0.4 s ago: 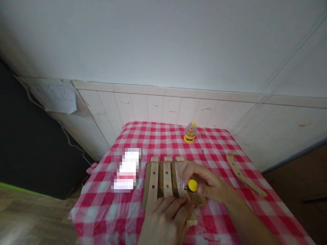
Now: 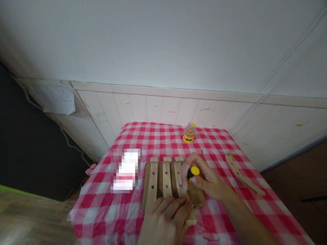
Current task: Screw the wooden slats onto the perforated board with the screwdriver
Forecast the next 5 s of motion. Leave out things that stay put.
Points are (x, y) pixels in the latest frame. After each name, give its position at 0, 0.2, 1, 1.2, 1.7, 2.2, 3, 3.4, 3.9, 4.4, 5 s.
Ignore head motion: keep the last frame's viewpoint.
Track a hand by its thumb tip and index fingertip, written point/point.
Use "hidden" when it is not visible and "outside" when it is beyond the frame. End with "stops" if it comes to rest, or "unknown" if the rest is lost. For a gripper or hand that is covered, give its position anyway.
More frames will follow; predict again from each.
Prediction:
yellow and black screwdriver: (193, 173) (192, 175) (196, 176) (195, 171) (185, 180) (190, 176) (194, 174) (192, 180) stops
left hand: (192, 210)/(193, 204) (192, 210)/(194, 203) (192, 209)/(193, 203) (192, 209)/(193, 204) (190, 211)/(192, 204) (191, 212)/(193, 205) (187, 210)/(193, 202) (188, 214)/(193, 203) (198, 240)/(195, 208) (193, 184)/(187, 176) (193, 185)/(189, 183)
right hand: (193, 179)/(186, 172) (194, 181)/(180, 174) (191, 178)/(192, 177) (197, 174)/(188, 174) (188, 185)/(183, 178) (197, 172)/(180, 160) (190, 169)/(185, 171) (198, 173)/(181, 172) (190, 176)/(187, 171) (186, 176)/(187, 168) (188, 180)/(184, 173)

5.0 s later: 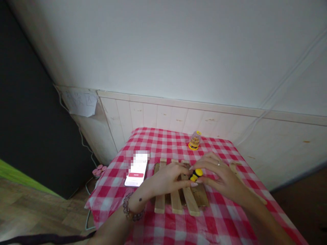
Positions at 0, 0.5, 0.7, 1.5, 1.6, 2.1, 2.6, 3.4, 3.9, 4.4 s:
yellow and black screwdriver: (196, 176) (200, 174) (197, 174) (195, 172) (194, 172) (193, 174) (198, 175) (197, 175) (194, 173) (191, 170)
left hand: (198, 184)/(194, 184) (192, 181)/(196, 181) (191, 180)/(196, 181) (194, 186)/(190, 181) (192, 182)/(189, 180) (194, 185)/(190, 184) (197, 187)/(193, 188) (198, 189)/(194, 188) (192, 186)/(191, 187) (191, 182)/(187, 185)
right hand: (194, 177)/(190, 172) (188, 171)/(201, 175) (194, 179)/(187, 171) (188, 164)/(190, 169) (186, 164)/(189, 169) (192, 176)/(187, 171) (189, 165)/(195, 171) (187, 167)/(192, 172) (188, 174)/(186, 171) (181, 166)/(188, 170)

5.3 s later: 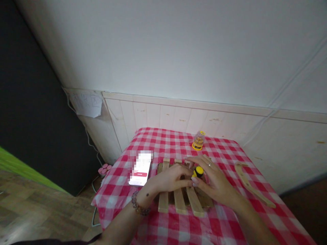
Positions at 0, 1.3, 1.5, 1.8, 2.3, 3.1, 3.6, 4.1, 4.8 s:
left hand: (197, 183)/(192, 187) (199, 189)/(197, 183) (196, 184)/(194, 185) (197, 184)/(192, 187) (200, 190)/(197, 186) (199, 191)/(196, 189) (195, 188)/(200, 186) (199, 189)/(196, 187) (199, 185)/(190, 188)
right hand: (190, 174)/(186, 164) (191, 165)/(197, 174) (190, 167)/(198, 169) (199, 174)/(191, 168) (187, 166)/(197, 170) (194, 176)/(194, 173) unknown

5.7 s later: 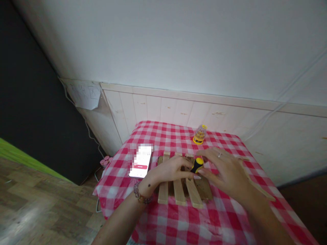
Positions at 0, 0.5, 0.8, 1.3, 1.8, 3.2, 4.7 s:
yellow and black screwdriver: (197, 165) (201, 170) (201, 166) (201, 167) (200, 167) (224, 156) (220, 157)
left hand: (201, 177)/(191, 180) (200, 184)/(195, 178) (196, 177)/(192, 179) (202, 183)/(192, 178) (197, 176)/(192, 180) (165, 151)/(167, 143) (190, 190)/(190, 167)
right hand: (195, 166)/(195, 159) (189, 166)/(198, 167) (188, 167)/(194, 161) (190, 164)/(196, 165) (195, 168)/(190, 163) (228, 151)/(223, 150) (213, 156)/(216, 151)

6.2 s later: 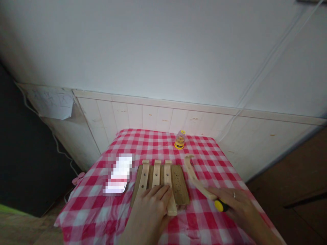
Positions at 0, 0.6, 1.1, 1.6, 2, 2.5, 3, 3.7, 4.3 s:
yellow and black screwdriver: (222, 206) (195, 208) (194, 191) (201, 185) (192, 174) (192, 177) (193, 177) (194, 177) (199, 175)
curved wooden slat: (197, 181) (180, 185) (180, 181) (179, 178) stops
left hand: (163, 211)/(173, 191) (179, 204)/(182, 196) (182, 197)/(183, 194) (180, 197)/(183, 195) (177, 197)/(182, 195) (178, 195)/(183, 193) (177, 196)/(183, 194) (180, 197)/(184, 195) (176, 196)/(184, 196)
right hand: (215, 196)/(203, 188) (197, 207)/(184, 202) (200, 209)/(187, 205) (206, 207)/(198, 189) (197, 185)/(195, 187) (194, 190)/(193, 189) (193, 189)/(194, 188) (198, 189)/(195, 184) (189, 161)/(191, 163)

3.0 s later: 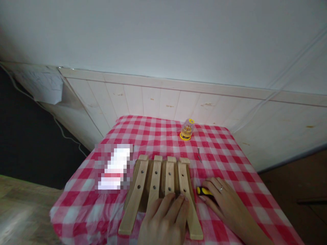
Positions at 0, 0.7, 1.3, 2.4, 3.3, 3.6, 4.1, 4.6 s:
yellow and black screwdriver: (205, 191) (207, 192) (216, 190) stops
small metal screw: (199, 157) (199, 157) hidden (185, 185) hidden hidden hidden hidden
left hand: (180, 204)/(188, 200) (185, 208)/(189, 203) (180, 206)/(189, 203) (184, 211)/(188, 200) (186, 212)/(188, 200) (182, 209)/(188, 200) (182, 208)/(188, 201) (186, 209)/(189, 202)
right hand: (201, 191)/(201, 188) (207, 192)/(203, 184) (197, 155)/(200, 157) (188, 180)/(187, 186) (184, 189)/(187, 199) (184, 188)/(188, 199) (184, 189)/(190, 200) (184, 188)/(192, 200)

